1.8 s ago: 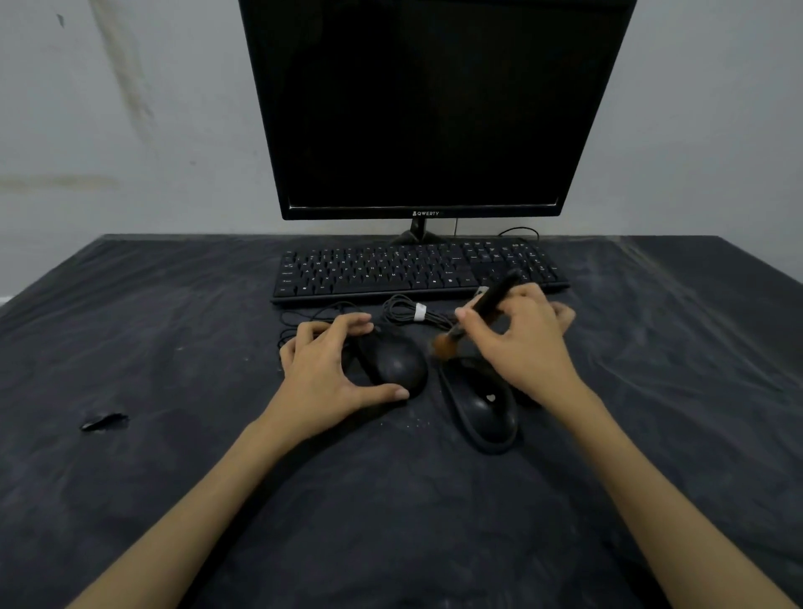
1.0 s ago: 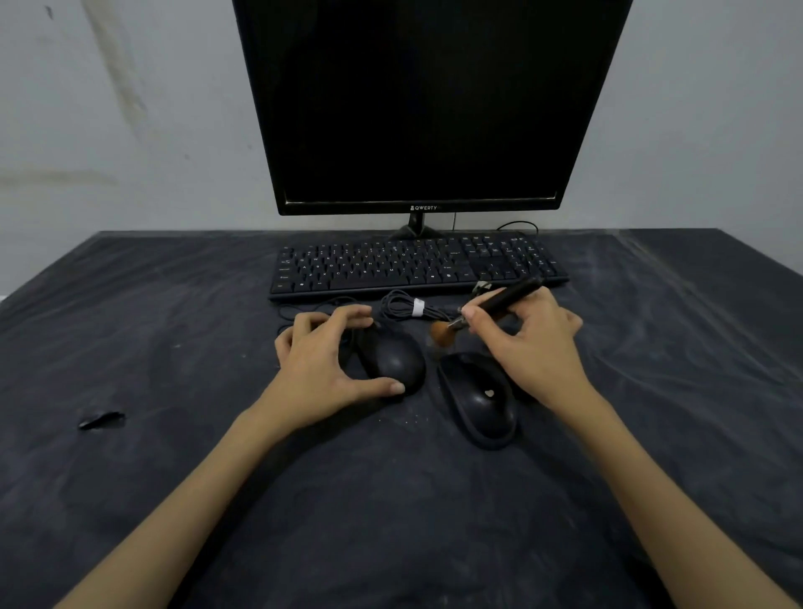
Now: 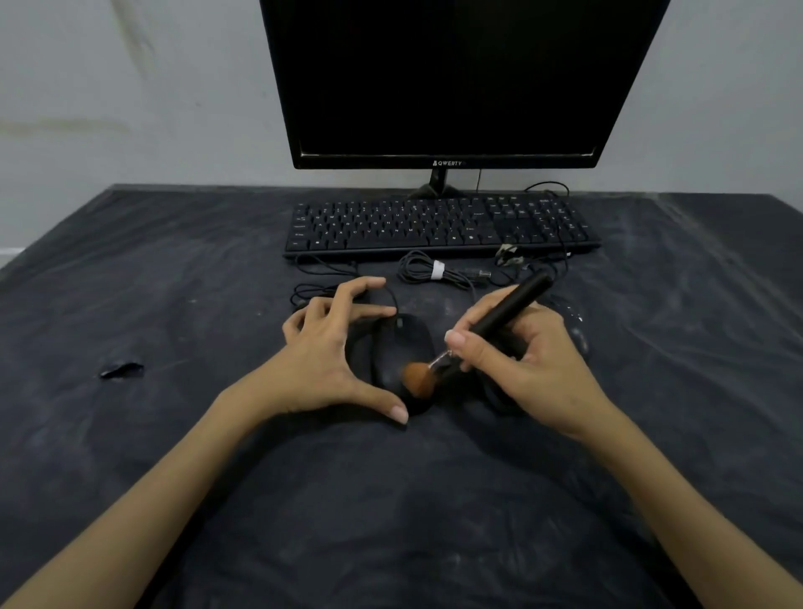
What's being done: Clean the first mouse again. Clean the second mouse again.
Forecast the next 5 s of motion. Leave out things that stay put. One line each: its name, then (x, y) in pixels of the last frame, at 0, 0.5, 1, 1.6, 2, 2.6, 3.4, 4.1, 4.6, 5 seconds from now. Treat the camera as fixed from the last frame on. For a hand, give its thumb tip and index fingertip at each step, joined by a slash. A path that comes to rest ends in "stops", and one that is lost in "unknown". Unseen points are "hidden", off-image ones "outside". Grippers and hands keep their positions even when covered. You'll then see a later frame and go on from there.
makeup brush with black handle: (478, 331) (469, 328) (500, 302) (466, 346) (441, 298) (411, 281) (497, 317) (458, 295) (580, 326) (681, 289)
matte black wired mouse: (403, 359) (402, 362) (402, 364) (401, 361) (399, 365) (394, 365) (400, 364) (403, 364) (441, 377) (441, 377)
black mouse with white logo: (497, 389) (497, 389) (497, 389) (497, 389) (497, 389) (497, 389) (497, 389) (497, 389) (497, 389) (528, 371)
left hand: (410, 419)/(392, 278) (410, 420)/(390, 278) (406, 421)/(390, 289) (403, 420)/(384, 283) (405, 416)/(366, 264) (404, 414)/(358, 256) (404, 416)/(362, 258) (405, 417)/(368, 260) (444, 425)/(428, 286) (560, 403)/(540, 286)
right hand: (443, 335)/(446, 337) (440, 328)/(438, 336) (463, 301)/(463, 310) (435, 354)/(429, 350) (408, 297)/(410, 305) (385, 286)/(390, 292) (459, 323)/(463, 319) (428, 291)/(437, 309) (553, 312)/(548, 326) (654, 268)/(636, 295)

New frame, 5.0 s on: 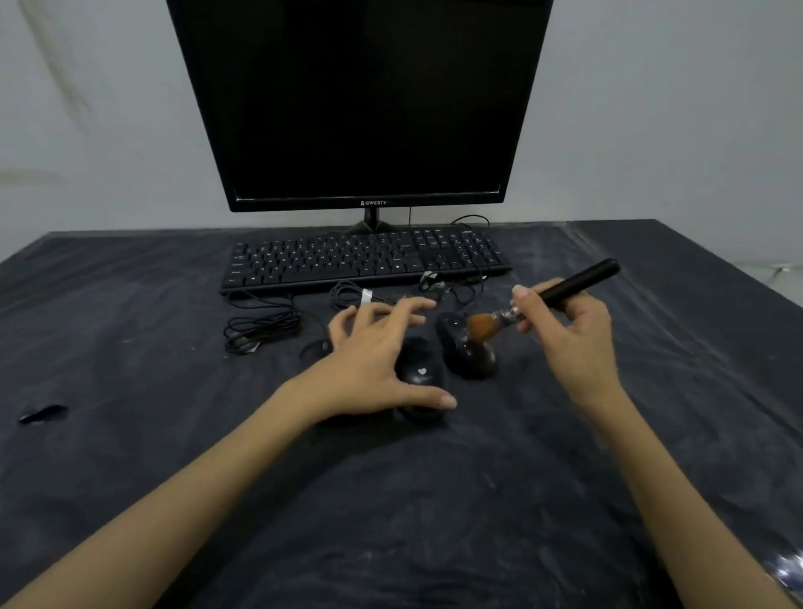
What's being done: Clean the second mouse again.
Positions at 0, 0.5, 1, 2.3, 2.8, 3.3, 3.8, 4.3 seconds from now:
makeup brush with black handle: (543, 299) (558, 292) (575, 296) (538, 309) (515, 325) (529, 320) (520, 325) (507, 339)
black mouse with white logo: (419, 375) (395, 387) (408, 385) stops
glossy black mouse: (467, 345) (467, 345) (475, 343) (454, 367) stops
left hand: (457, 404)/(440, 305) (435, 409)/(435, 305) (500, 385)/(483, 274) (460, 415)/(461, 287) (457, 412)/(457, 289) stops
right hand: (519, 283)/(514, 307) (544, 273)/(531, 288) (561, 277)/(550, 289) (508, 299)/(509, 309) (486, 321)/(486, 329) (500, 314)/(502, 321) (488, 324)/(488, 331) (477, 340)/(482, 353)

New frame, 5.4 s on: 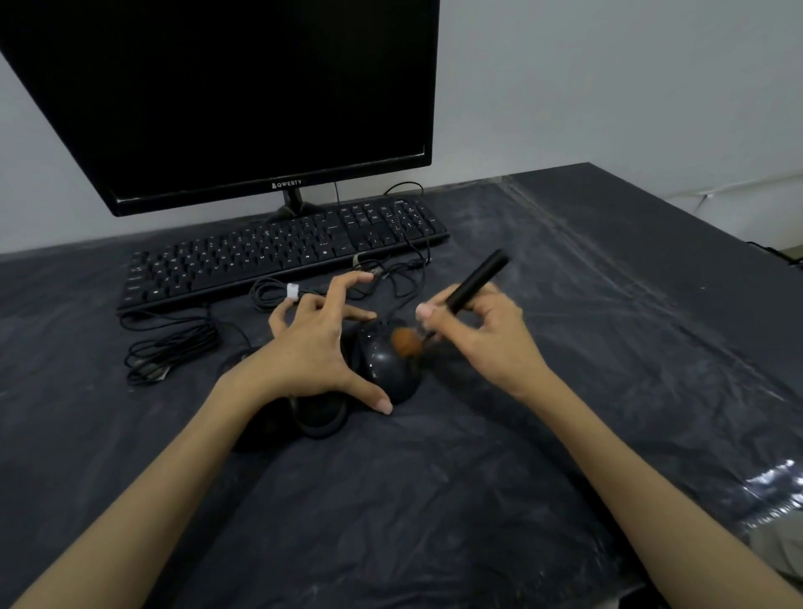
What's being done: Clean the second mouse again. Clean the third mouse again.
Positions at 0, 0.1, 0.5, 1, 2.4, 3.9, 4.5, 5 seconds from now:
makeup brush with black handle: (450, 304) (446, 319) (461, 303) (503, 256) (359, 268) (357, 257) (356, 268) (353, 278)
glossy black mouse: (388, 359) (387, 359) (396, 354) (414, 346) (410, 343) stops
left hand: (398, 406)/(377, 272) (399, 405)/(378, 272) (418, 399)/(382, 260) (406, 322)/(400, 272) (363, 268)/(372, 256) (359, 263)/(371, 251) (355, 265)/(370, 255) (354, 278)/(369, 268)
right hand: (418, 304)/(421, 317) (412, 319)/(418, 341) (429, 299)/(436, 327) (478, 252)/(460, 269) (372, 379)/(436, 273) (375, 376)/(432, 278) (369, 385)/(426, 279) (414, 369)/(415, 273)

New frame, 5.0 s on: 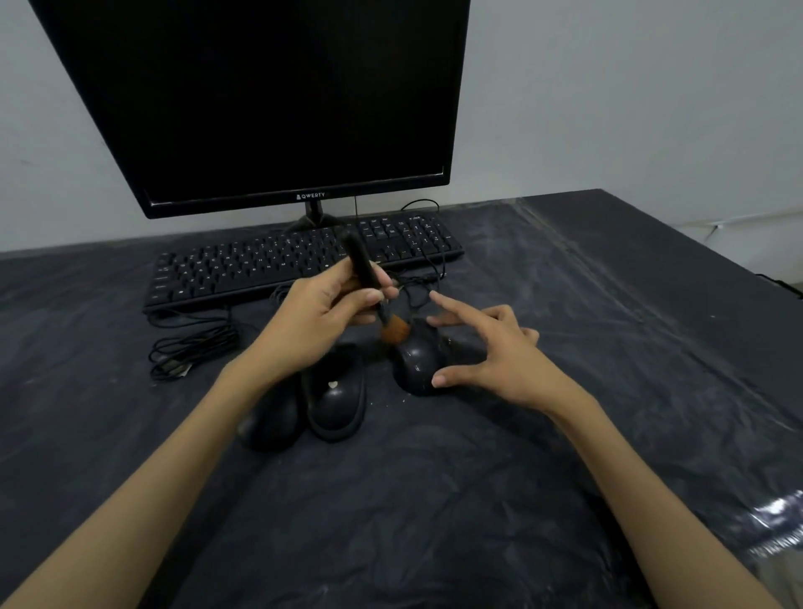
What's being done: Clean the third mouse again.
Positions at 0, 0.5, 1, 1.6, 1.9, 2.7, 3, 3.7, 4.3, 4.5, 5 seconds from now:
makeup brush with black handle: (374, 288) (384, 304) (391, 349) (380, 308) (377, 303) (520, 283) (478, 318) (488, 307) (476, 288) (456, 285) (482, 289)
left hand: (375, 288)/(390, 279) (384, 306)/(402, 299) (392, 358)/(411, 351) (380, 313)/(401, 305) (383, 305)/(396, 293) (396, 341)/(403, 323) (398, 349)/(402, 325) (417, 351)/(402, 327) (413, 348)/(400, 314) (411, 347)/(397, 299) (411, 346)/(397, 300)
right hand: (427, 380)/(431, 287) (427, 379)/(433, 290) (423, 377)/(430, 292) (423, 376)/(429, 292) (423, 377)/(428, 298) (469, 300)/(469, 301) (445, 351)/(447, 354) (455, 320)/(457, 322) (429, 309)/(430, 308) (432, 304)/(436, 304) (446, 304)/(452, 306)

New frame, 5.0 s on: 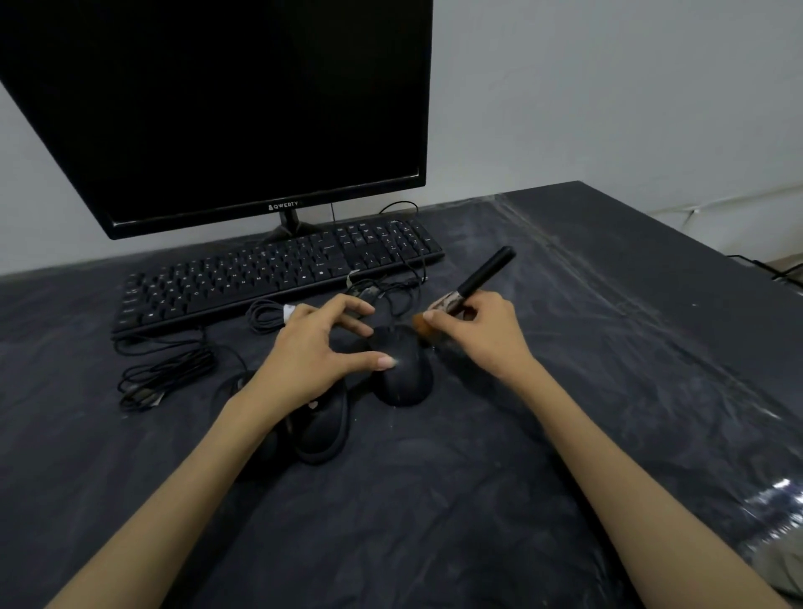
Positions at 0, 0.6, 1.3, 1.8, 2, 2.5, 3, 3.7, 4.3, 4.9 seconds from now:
makeup brush with black handle: (463, 293) (465, 334) (462, 340) (454, 324) (445, 372) (427, 374) (479, 322) (507, 314) (500, 319) (482, 333)
glossy black mouse: (400, 365) (401, 367) (400, 367) (400, 368) (403, 368) (399, 359) (401, 363) (405, 363) (401, 341) (390, 340)
left hand: (393, 359)/(376, 311) (394, 363)/(378, 317) (396, 365)/(377, 327) (397, 365)/(376, 329) (394, 364)/(374, 329) (359, 334)/(371, 328) (373, 349)/(376, 326) (378, 400)/(438, 352) (402, 381)/(424, 313) (395, 382)/(416, 308)
right hand: (427, 311)/(434, 312) (426, 358)/(425, 356) (426, 372)/(424, 368) (414, 345)/(418, 338) (408, 399)/(410, 390) (386, 396)/(388, 387) (434, 333)/(438, 330) (462, 319)/(463, 324) (462, 325)/(465, 324) (432, 347)/(434, 344)

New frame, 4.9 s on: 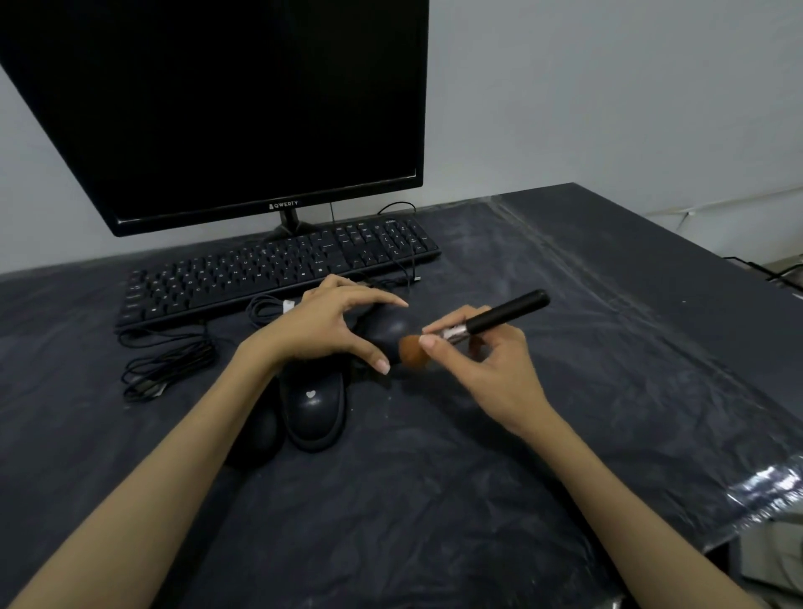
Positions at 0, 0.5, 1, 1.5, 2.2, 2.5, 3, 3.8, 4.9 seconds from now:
makeup brush with black handle: (474, 325) (479, 317) (499, 313) (498, 310) (458, 335) (461, 330) (503, 316) (454, 313) (441, 360)
glossy black mouse: (386, 333) (386, 339) (379, 340) (374, 335) (374, 328) (374, 333) (379, 346) (385, 373) (377, 367)
left hand: (391, 374)/(411, 302) (395, 385)/(415, 312) (379, 382)/(402, 312) (369, 378)/(395, 308) (380, 374)/(398, 301) (383, 372)/(401, 301) (376, 389)/(402, 318) (413, 398)/(360, 309) (379, 398)/(376, 312)
right hand: (426, 339)/(428, 335) (437, 331)/(439, 330) (454, 319)/(458, 314) (445, 318)/(445, 316) (416, 343)/(415, 333) (416, 340)/(415, 331) (462, 319)/(464, 313) (416, 323)/(415, 323) (400, 386)/(395, 378)

